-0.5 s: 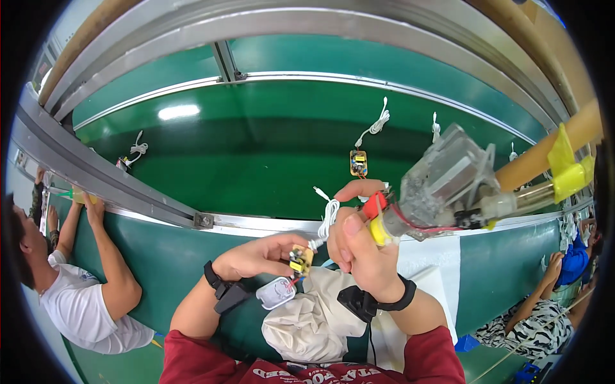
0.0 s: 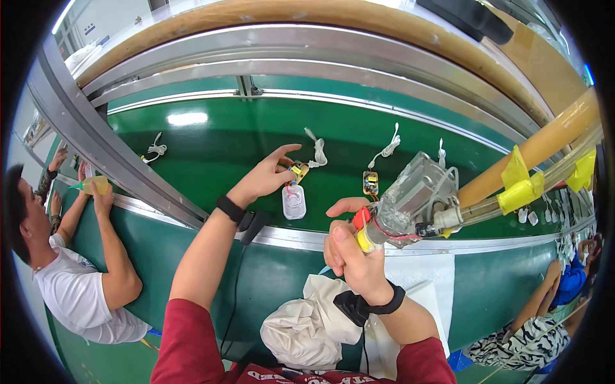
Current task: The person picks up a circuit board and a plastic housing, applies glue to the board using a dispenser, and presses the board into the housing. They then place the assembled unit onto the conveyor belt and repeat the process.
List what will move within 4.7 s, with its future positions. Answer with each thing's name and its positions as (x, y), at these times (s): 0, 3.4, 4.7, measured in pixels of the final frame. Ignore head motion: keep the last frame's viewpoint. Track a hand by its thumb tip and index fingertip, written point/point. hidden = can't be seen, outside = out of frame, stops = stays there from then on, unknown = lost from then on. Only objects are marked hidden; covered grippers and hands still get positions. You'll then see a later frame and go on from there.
circuit board with white housing and cable: (299, 172) (336, 179) (336, 179)
left hand: (298, 179)/(303, 152) (70, 284)/(62, 270) unknown

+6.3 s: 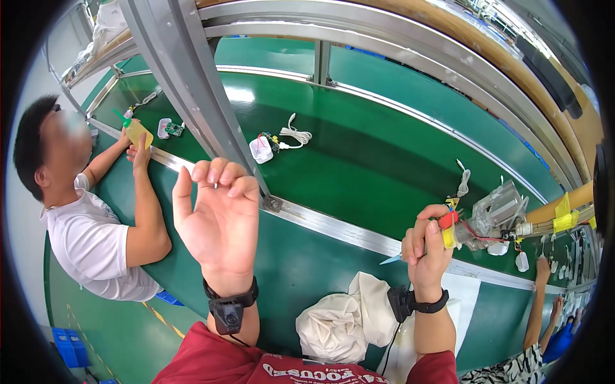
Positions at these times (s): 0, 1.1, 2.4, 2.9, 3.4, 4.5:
circuit board with white housing and cable: (271, 143) (271, 143) (311, 155) (326, 164) (352, 236) (387, 268)
left hand: (182, 171)/(197, 180) (273, 182)/(276, 189) (314, 157)/(314, 145) (342, 171)/(329, 169) (354, 244)/(359, 232) (381, 279)/(389, 264)

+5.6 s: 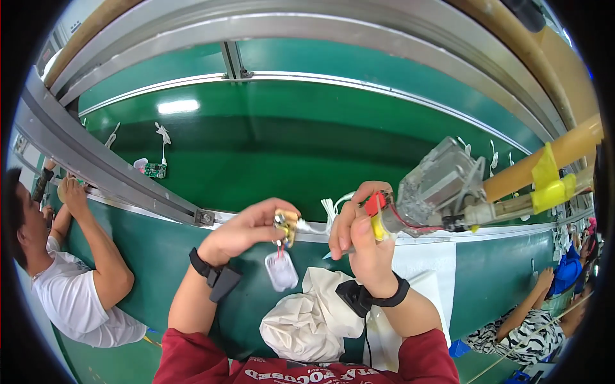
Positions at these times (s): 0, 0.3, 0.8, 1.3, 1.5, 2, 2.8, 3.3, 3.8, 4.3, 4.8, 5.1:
glue dispenser gun with blue nozzle: (421, 202) (413, 203) (413, 199) (418, 196) (423, 193) (403, 197) (370, 190) (364, 191) (358, 204) (346, 207) (321, 202) (316, 194)
circuit board with white housing and cable: (284, 226) (264, 137) (262, 153) stops
left hand: (288, 234)/(300, 216) (274, 150)/(273, 130) (270, 244)/(263, 224) (266, 255)/(265, 243) (265, 254)/(267, 245) (268, 274)/(284, 267) (225, 257)/(234, 240) (189, 250)/(205, 244) (226, 232)/(225, 235) (236, 222)/(237, 218) (220, 222)/(218, 213) (177, 191)/(173, 176)
right hand: (364, 218)/(355, 198) (346, 219)/(351, 198) (345, 225)/(344, 200) (338, 216)/(340, 195) (336, 216)/(339, 195) (319, 215)/(325, 192) (282, 211)/(292, 187) (268, 222)/(279, 195) (256, 225)/(274, 188) (236, 229)/(258, 201) (221, 226)/(245, 197) (217, 226)/(239, 193)

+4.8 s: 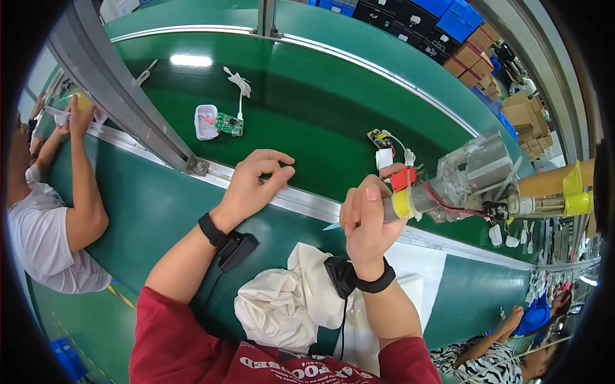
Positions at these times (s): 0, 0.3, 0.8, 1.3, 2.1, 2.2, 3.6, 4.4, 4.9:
glue dispenser gun with blue nozzle: (452, 185) (444, 181) (462, 202) (455, 182) (457, 197) (458, 197) (469, 196) (455, 190) (453, 189)
circuit board with white housing and cable: (229, 124) (229, 124) (252, 123) (248, 139) (314, 247) (314, 247) (314, 246) (296, 123) (298, 125)
left hand: (287, 181)/(287, 172) (245, 140)/(250, 123) (261, 139)/(252, 122) (250, 121)/(269, 132) (306, 258)/(319, 241) (306, 258)/(320, 241) (304, 258)/(321, 237) (293, 128)/(296, 111) (249, 201)/(245, 174)
right hand: (371, 184)/(378, 168) (364, 183)/(376, 164) (381, 210)/(390, 183) (386, 198)/(390, 179) (380, 185)/(382, 168) (379, 186)/(382, 169) (389, 188)/(392, 164) (381, 187)/(382, 165) (373, 187)/(377, 165)

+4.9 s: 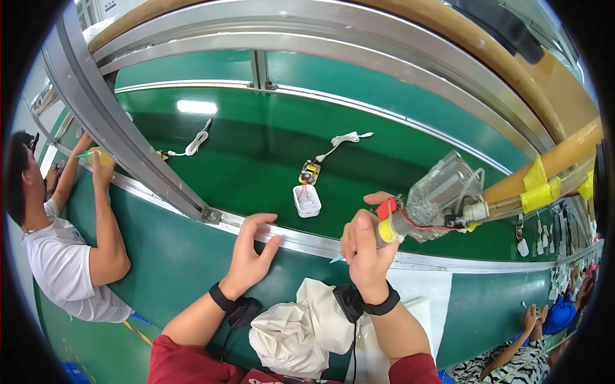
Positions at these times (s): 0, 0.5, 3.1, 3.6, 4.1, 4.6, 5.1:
glue dispenser gun with blue nozzle: (428, 209) (430, 211) (433, 209) (431, 211) (432, 211) (436, 208) (444, 194)
left hand: (278, 233)/(273, 213) (275, 238)/(275, 229) unknown
right hand: (362, 216)/(367, 199) (364, 216)/(368, 201) (365, 216)/(366, 204) (362, 216)/(364, 204) (362, 217)/(362, 204) (364, 217)/(364, 203) (372, 206)/(375, 191)

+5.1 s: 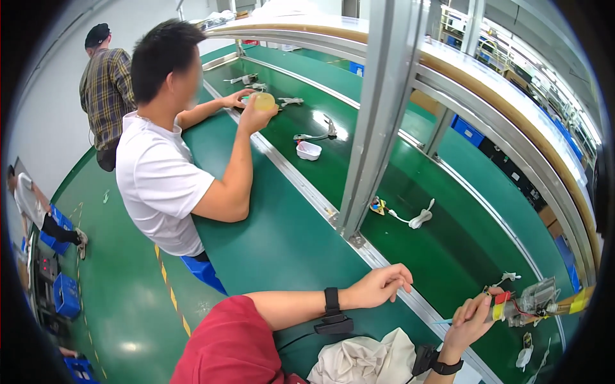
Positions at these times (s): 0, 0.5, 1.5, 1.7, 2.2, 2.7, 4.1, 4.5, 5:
glue dispenser gun with blue nozzle: (527, 305) (546, 294) (519, 286) (517, 287) (525, 288) (519, 286) (519, 289) (517, 289) (512, 285)
circuit board with white housing and cable: (378, 205) (378, 205) (402, 209) (408, 221) (422, 301) (420, 306) (411, 300) (416, 297) (420, 289)
left hand: (401, 282)/(409, 281) (408, 282)/(415, 284) (395, 209)/(392, 196) (403, 218)/(400, 213) (409, 308)/(418, 299) (403, 315)/(418, 305) (397, 308)/(417, 296) (401, 306)/(424, 291) (404, 297)/(426, 280)
right hand: (488, 295)/(491, 286) (506, 289)/(506, 280) (478, 279)/(480, 271) (479, 278)/(481, 270) (496, 279)/(490, 268) (482, 273)/(483, 264) stops

